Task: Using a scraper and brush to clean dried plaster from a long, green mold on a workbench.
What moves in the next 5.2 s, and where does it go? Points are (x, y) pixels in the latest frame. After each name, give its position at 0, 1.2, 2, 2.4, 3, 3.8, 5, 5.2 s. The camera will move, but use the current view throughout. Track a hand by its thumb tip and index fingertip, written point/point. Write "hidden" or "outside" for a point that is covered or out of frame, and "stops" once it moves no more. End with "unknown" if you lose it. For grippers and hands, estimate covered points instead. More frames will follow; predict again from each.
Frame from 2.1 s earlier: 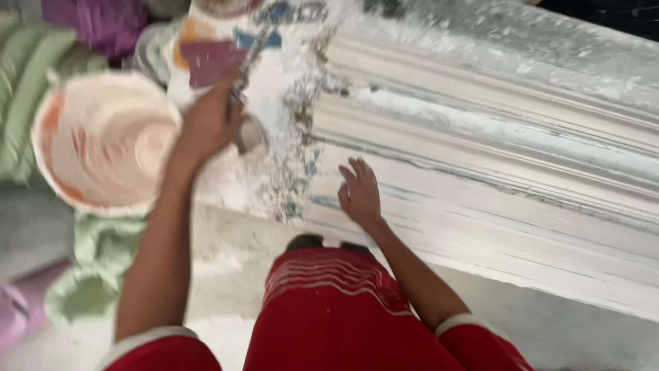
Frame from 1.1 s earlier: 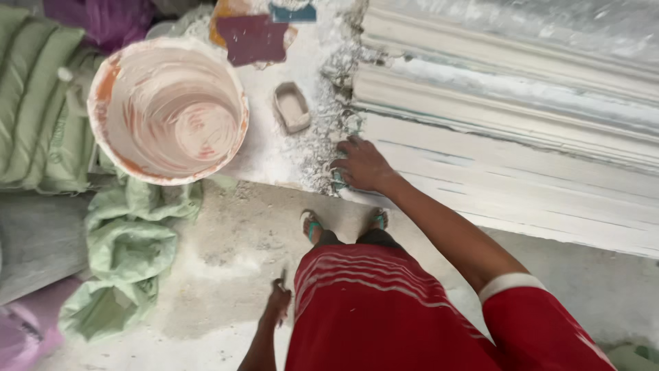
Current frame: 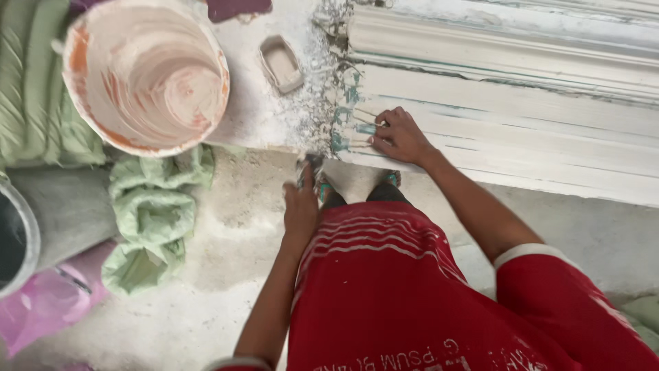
metal scraper with dark handle: (308, 173) (341, 136) (341, 102) (341, 94) (357, 73) (357, 51) (385, 58) (416, 60)
left hand: (320, 191)/(308, 165) (343, 161)/(346, 134) (345, 131)/(349, 103) (346, 119)/(350, 94) (347, 96)/(364, 72) (338, 57)/(360, 61) (365, 57)/(385, 72) (399, 67)/(419, 79)
right hand: (371, 142)/(383, 141) (370, 124)/(374, 116) (353, 85)/(352, 75) (383, 68)/(392, 76) (387, 97)/(384, 92) (356, 109)/(360, 115) (486, 128)/(500, 119) (515, 122)/(537, 120)

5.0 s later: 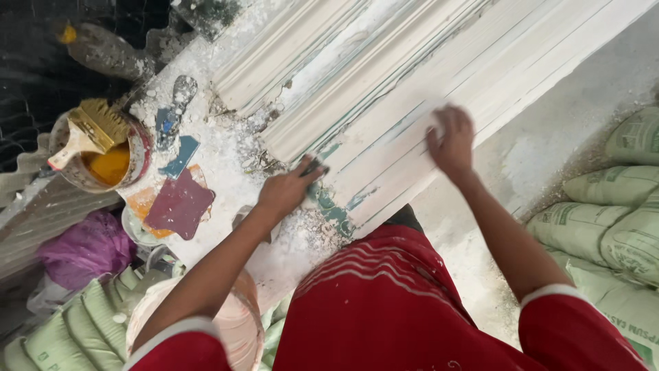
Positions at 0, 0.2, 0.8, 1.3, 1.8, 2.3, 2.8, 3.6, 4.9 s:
metal scraper with dark handle: (313, 169) (334, 147) (367, 122) (384, 105) (401, 89) (444, 55) (509, 1) outside outside
left hand: (300, 186)/(323, 175) (328, 165)/(349, 153) (357, 134)/(376, 128) (378, 118)/(393, 115) (395, 102)/(410, 96) (435, 69)/(452, 66) (499, 15)/(513, 13) outside outside
right hand: (432, 128)/(435, 113) (448, 102)/(463, 80) (455, 99)/(469, 76) (453, 97)/(468, 73) (454, 97)/(470, 71) (456, 96)/(472, 70) (468, 100)/(484, 65) outside outside

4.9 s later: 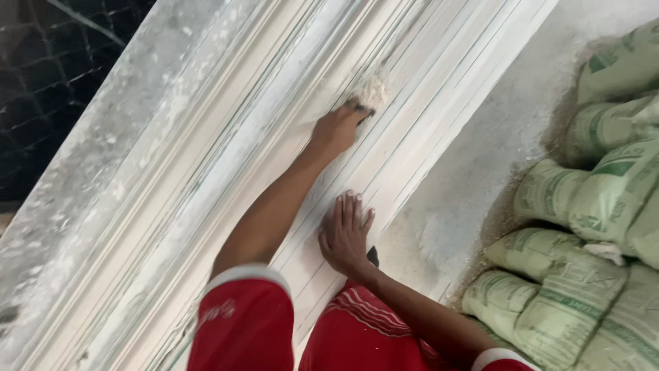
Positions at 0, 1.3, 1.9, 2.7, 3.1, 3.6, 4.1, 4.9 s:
metal scraper with dark handle: (360, 110) (433, 21) (435, 16) outside outside outside outside outside
left hand: (354, 124)/(368, 115) (431, 35)/(446, 19) (433, 36)/(443, 18) outside outside outside outside outside
right hand: (322, 230)/(338, 196) (483, 24)/outside outside outside outside outside outside outside

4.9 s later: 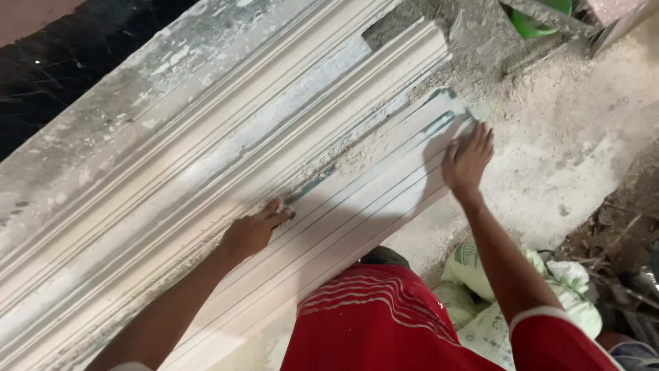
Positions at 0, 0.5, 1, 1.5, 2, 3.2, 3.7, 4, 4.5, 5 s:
metal scraper with dark handle: (280, 211) (333, 169) (413, 110) (457, 80) (325, 313) (505, 166) (499, 143) (452, 87) (487, 109) (534, 113)
left hand: (266, 229)/(289, 215) (317, 188)/(341, 175) (406, 128)/(421, 117) (449, 103)/(473, 73) (328, 301)/(310, 280) (529, 186)/(514, 160) (518, 160)/(507, 134) (467, 107)/(464, 87) (506, 124)/(495, 96) (558, 123)/(547, 108)
right hand: (454, 140)/(479, 119) (463, 123)/(479, 108) (468, 119)/(480, 107) (466, 121)/(478, 108) (465, 137)/(475, 115) (512, 130)/(480, 145) (504, 125)/(477, 148) (502, 123)/(475, 146) (527, 131)/(504, 142) (556, 136)/(534, 124)

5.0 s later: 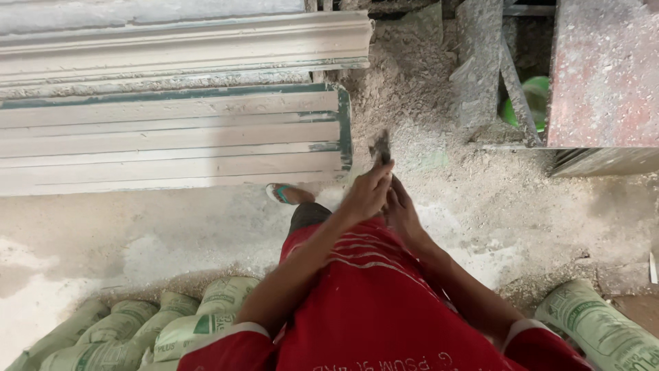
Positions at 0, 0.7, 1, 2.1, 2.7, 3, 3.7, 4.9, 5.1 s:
metal scraper with dark handle: (383, 157) (369, 178) (363, 126) (396, 82) (371, 126) (383, 117) (392, 94) (388, 65) (405, 67)
left hand: (388, 175)/(395, 159) (281, 126)/(271, 106) (281, 125)/(270, 106) (275, 128)/(266, 106) (273, 130)/(270, 126) (265, 112)/(269, 117) (277, 43)/(267, 20) stops
right hand: (385, 186)/(384, 168) (376, 199)/(375, 183) (366, 148)/(366, 131) (391, 116)/(404, 98) (376, 146)/(379, 135) (386, 142)/(390, 129) (399, 111)/(400, 101) (392, 82)/(390, 72) (410, 86)/(409, 78)

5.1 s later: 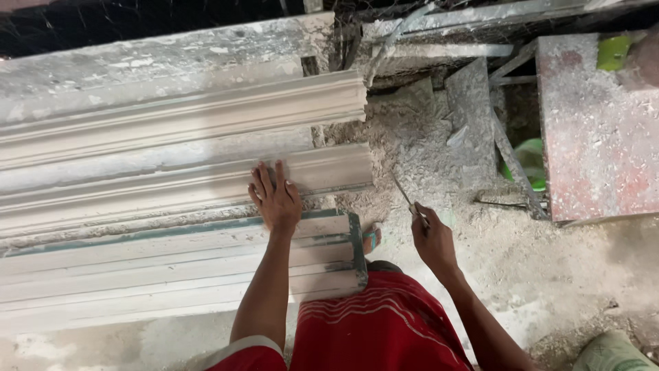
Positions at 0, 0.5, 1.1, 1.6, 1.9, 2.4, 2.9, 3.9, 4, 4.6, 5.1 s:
metal scraper with dark handle: (408, 200) (390, 193) (380, 171) (370, 155) (413, 167) (391, 143) (381, 146) (380, 90) (380, 97) (361, 91) (361, 86)
left hand: (288, 183)/(279, 161) (289, 182)/(280, 162) (288, 184)/(280, 163) (288, 184)/(279, 163) (298, 124)/(290, 97) (314, 103)/(308, 81) stops
right hand: (414, 219)/(412, 207) (395, 209)/(395, 199) (387, 189)/(386, 178) (376, 180)/(382, 178) (415, 185)/(417, 172) (394, 162)/(394, 148) (387, 161)/(386, 150) (387, 104)/(384, 96) (381, 111)/(379, 102) (354, 129)/(365, 100) (373, 108)/(369, 100)

